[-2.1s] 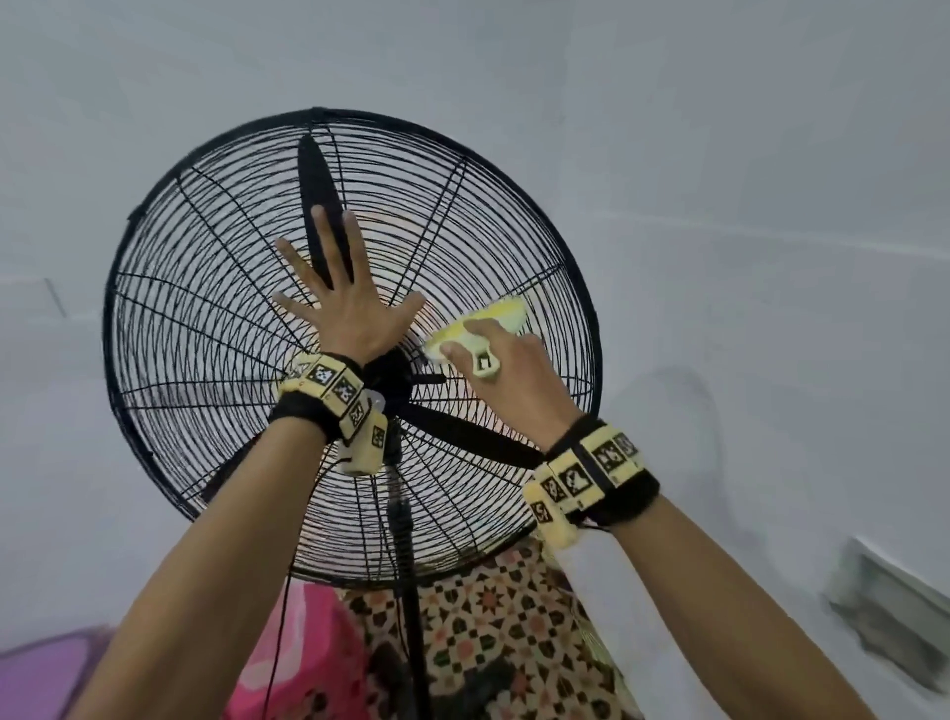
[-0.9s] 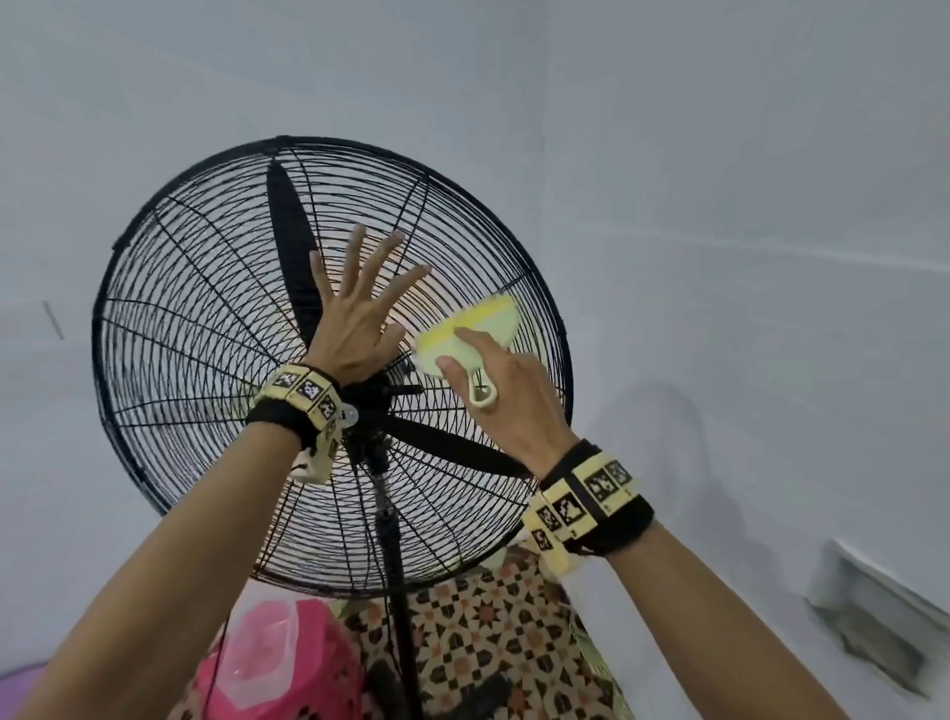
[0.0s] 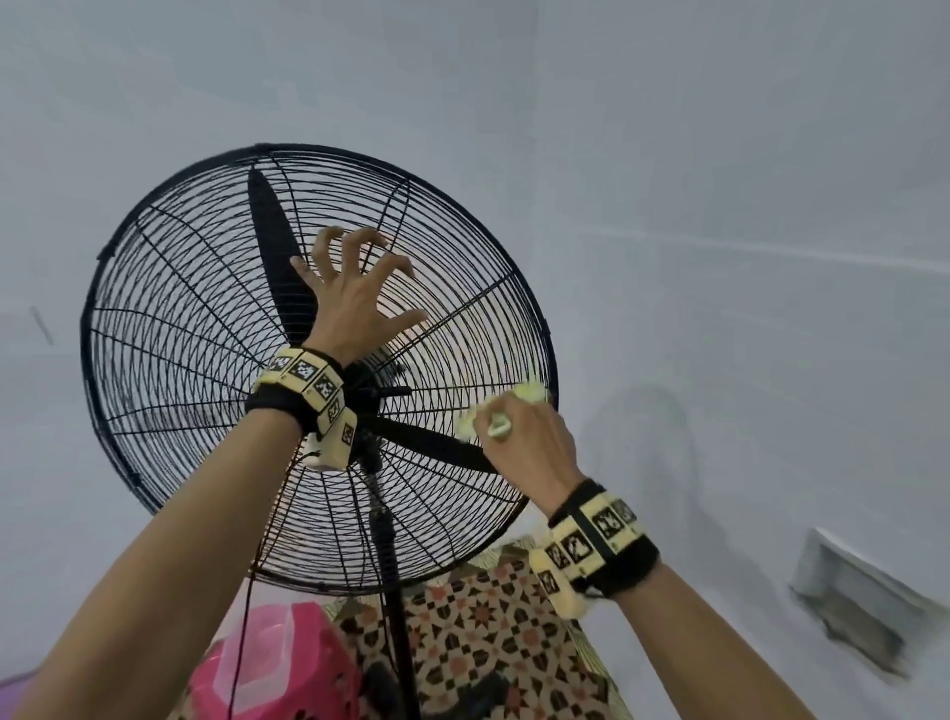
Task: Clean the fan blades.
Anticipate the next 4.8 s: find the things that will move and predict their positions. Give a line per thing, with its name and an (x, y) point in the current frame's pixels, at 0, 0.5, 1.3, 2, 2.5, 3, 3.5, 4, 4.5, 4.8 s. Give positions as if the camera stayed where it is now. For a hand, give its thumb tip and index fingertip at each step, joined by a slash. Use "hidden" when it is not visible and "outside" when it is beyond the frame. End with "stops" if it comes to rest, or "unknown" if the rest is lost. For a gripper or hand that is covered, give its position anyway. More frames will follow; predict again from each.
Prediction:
yellow-green cleaning brush: (500, 407) (497, 355) (512, 372) (542, 409) (557, 408) (552, 394) (555, 307) (524, 280) (493, 295) (497, 285)
black pedestal fan: (331, 380) (334, 386) (334, 386) (331, 386) (334, 388) (339, 388) (334, 391) (318, 389) (307, 386) (306, 384)
left hand: (425, 319)/(407, 280) (419, 325)/(403, 282) (413, 330)/(393, 287) (395, 329)/(380, 288) (390, 333)/(378, 292) (394, 332)/(383, 291) (397, 332)/(376, 261) (394, 331)/(376, 244) (396, 326)/(377, 239) (415, 309)/(402, 223)
right hand: (477, 403)/(485, 401) (474, 354)/(480, 352) (512, 359)/(501, 359) (561, 398)/(562, 371) (574, 400)/(565, 390) (574, 382)/(574, 359) (578, 308)/(580, 294) (547, 273)/(542, 265) (512, 288)/(522, 268) (516, 282)/(539, 255)

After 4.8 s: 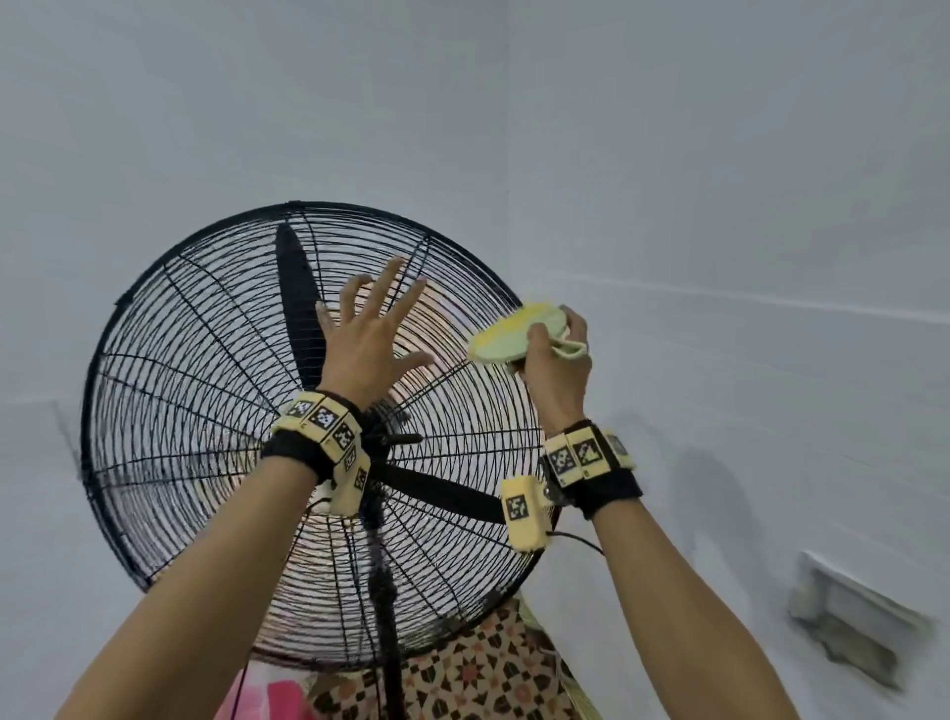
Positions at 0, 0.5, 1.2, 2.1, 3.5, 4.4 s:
yellow-green cleaning brush: (517, 336) (512, 321) (483, 358) (477, 363) (429, 412) (385, 449)
left hand: (433, 360)/(420, 278) (385, 367)/(379, 271) (395, 366)/(382, 273) stops
right hand: (537, 333)/(554, 307) (530, 321)/(547, 303) (490, 359)/(518, 328) (493, 365)/(523, 333) (434, 418)/(476, 384) (385, 454)/(427, 411)

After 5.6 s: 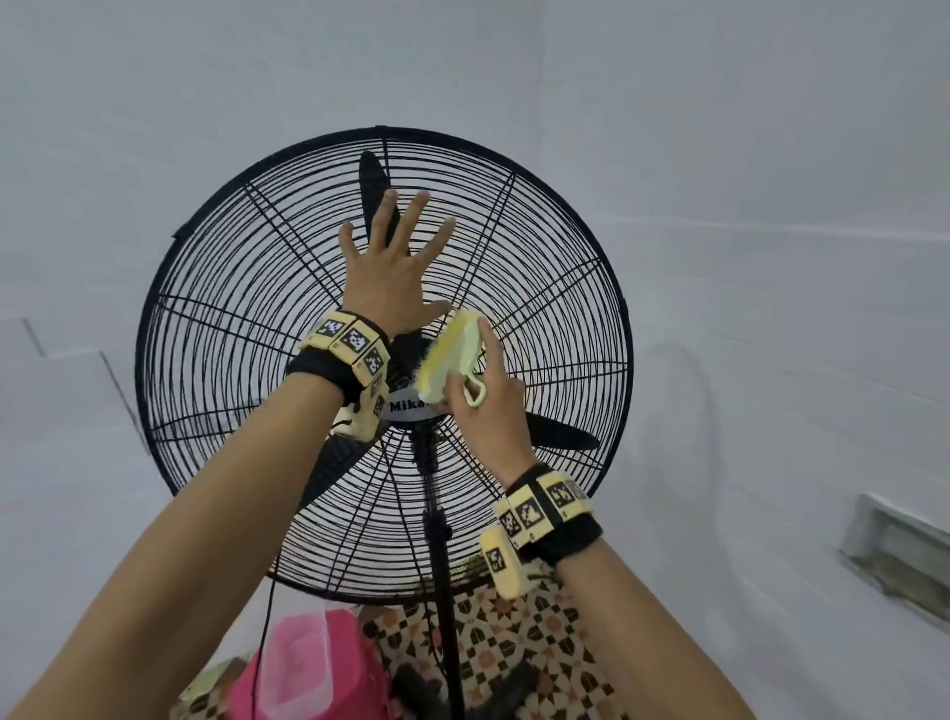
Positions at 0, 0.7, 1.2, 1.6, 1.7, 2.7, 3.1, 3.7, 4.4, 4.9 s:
yellow-green cleaning brush: (451, 356) (478, 351) (475, 317) (477, 329) (507, 348) (536, 344) (525, 329) (546, 339) (541, 301) (560, 318)
left hand: (450, 306)/(446, 215) (434, 303)/(439, 216) (439, 305)/(445, 216) (442, 310)/(447, 221) (442, 311)/(447, 224) (446, 324)/(449, 232) (447, 325)/(448, 234) (444, 338)/(438, 243) stops
right hand: (461, 372)/(492, 321) (479, 358)/(510, 310) (486, 327)/(513, 277) (487, 337)/(514, 294) (507, 343)/(538, 309) (547, 339)/(577, 310) (536, 322)/(557, 291) (561, 334)/(571, 315) (558, 298)/(563, 277) (576, 314)/(587, 294)

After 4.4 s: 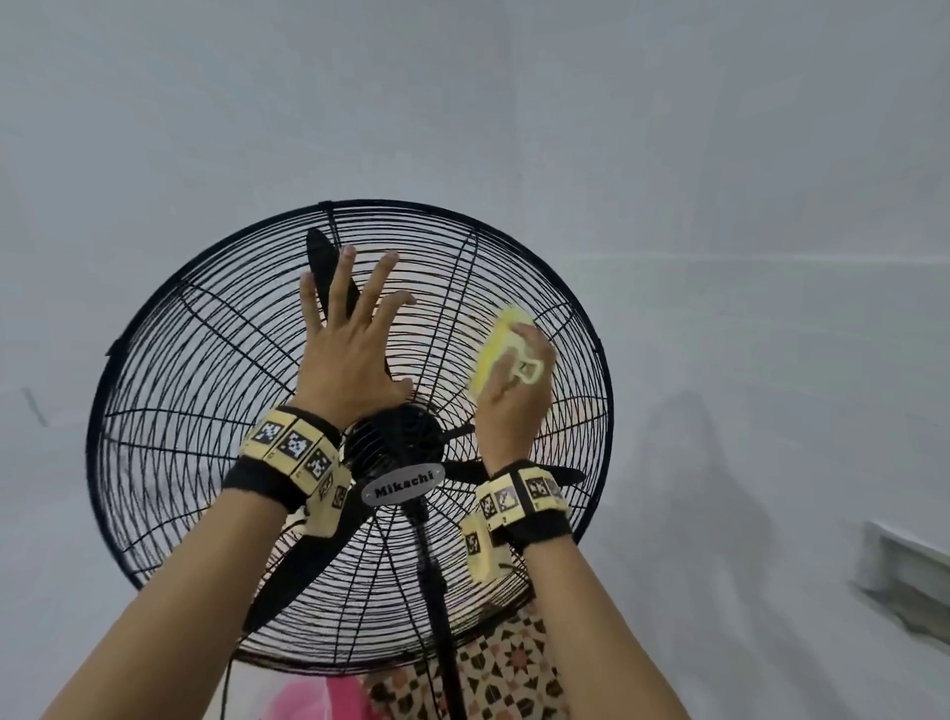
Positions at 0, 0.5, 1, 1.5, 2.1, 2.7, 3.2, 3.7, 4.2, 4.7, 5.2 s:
yellow-green cleaning brush: (502, 352) (523, 367) (501, 369) (557, 392) (542, 359) (596, 392) (552, 340) (624, 371) (583, 303) (579, 287) (610, 310)
black pedestal fan: (368, 442) (369, 446) (373, 459) (387, 476) (405, 476) (415, 478) (425, 484) (433, 484) (444, 486) (447, 484) (455, 484)
left hand: (411, 394)/(403, 302) (413, 395)/(404, 309) (421, 435)/(417, 345) (444, 413)/(437, 332) (443, 367)/(453, 276) (438, 366)/(447, 276) (457, 369)/(451, 284) (463, 364)/(448, 284) (472, 363)/(448, 287) (477, 363)/(448, 288) (487, 365)/(450, 289)
right hand: (518, 348)/(522, 327) (538, 362)/(548, 342) (526, 380)/(535, 354) (568, 399)/(589, 368) (553, 394)/(583, 342) (586, 404)/(590, 394) (572, 372)/(563, 351) (639, 358)/(636, 342) (609, 295)/(605, 280) (621, 272)/(610, 258) (641, 288)/(634, 280)

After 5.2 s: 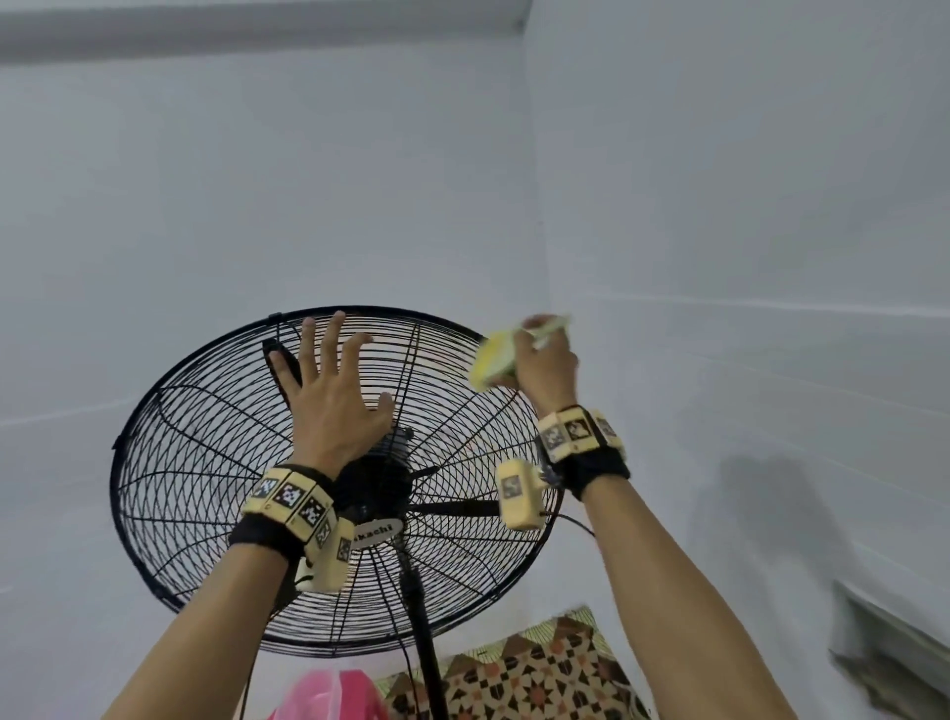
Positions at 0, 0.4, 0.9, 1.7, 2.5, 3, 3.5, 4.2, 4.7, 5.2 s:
yellow-green cleaning brush: (502, 355) (497, 349) (536, 385) (423, 337) (404, 333) (381, 420) (391, 388) (380, 435) (357, 502) (358, 506)
black pedestal fan: (352, 485) (353, 485) (345, 486) (313, 489) (300, 492) (298, 492) (300, 493) (308, 484) (320, 469) (320, 471)
left hand: (387, 397)/(364, 339) (396, 402)/(367, 338) (387, 410)/(362, 334) (350, 402)/(341, 324) (327, 408)/(310, 327) (317, 408)/(304, 329) (315, 407)/(307, 334) (330, 490)/(319, 417) (317, 505)/(319, 439) (316, 505)/(318, 442)
right hand: (524, 337)/(526, 330) (520, 342)/(520, 328) (551, 363)/(559, 346) (431, 298)/(436, 286) (415, 339)/(432, 302) (398, 422)/(410, 388) (399, 420)/(419, 387) (381, 474)/(406, 438) (363, 526)/(382, 488) (360, 535)/(385, 497)

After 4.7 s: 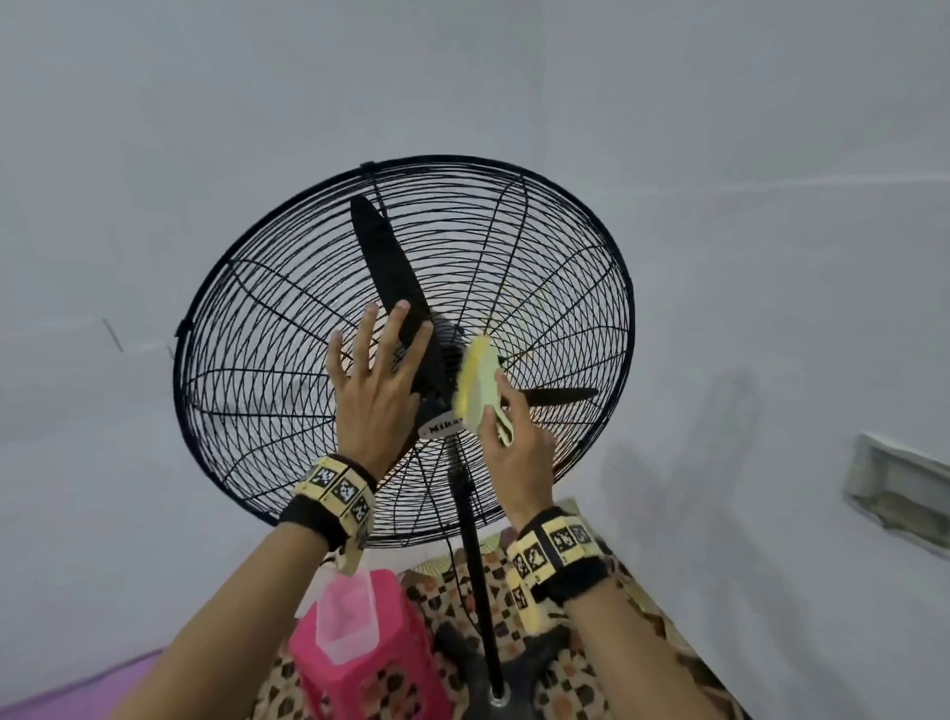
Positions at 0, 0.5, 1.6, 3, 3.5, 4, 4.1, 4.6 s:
yellow-green cleaning brush: (479, 383) (487, 385) (496, 408) (484, 366) (454, 365) (434, 360) (479, 348) (468, 330)
left hand: (408, 398)/(420, 322) (409, 397)/(418, 326) (391, 377)/(402, 324) (387, 378)/(400, 313) (388, 369)/(403, 316) (387, 321)/(319, 216) stops
right hand: (490, 406)/(504, 368) (495, 413)/(514, 375) (492, 439)/(517, 406) (472, 401)/(485, 377) (449, 401)/(459, 374) (441, 392)/(451, 367) (476, 378)/(489, 355) (449, 363)/(466, 335)

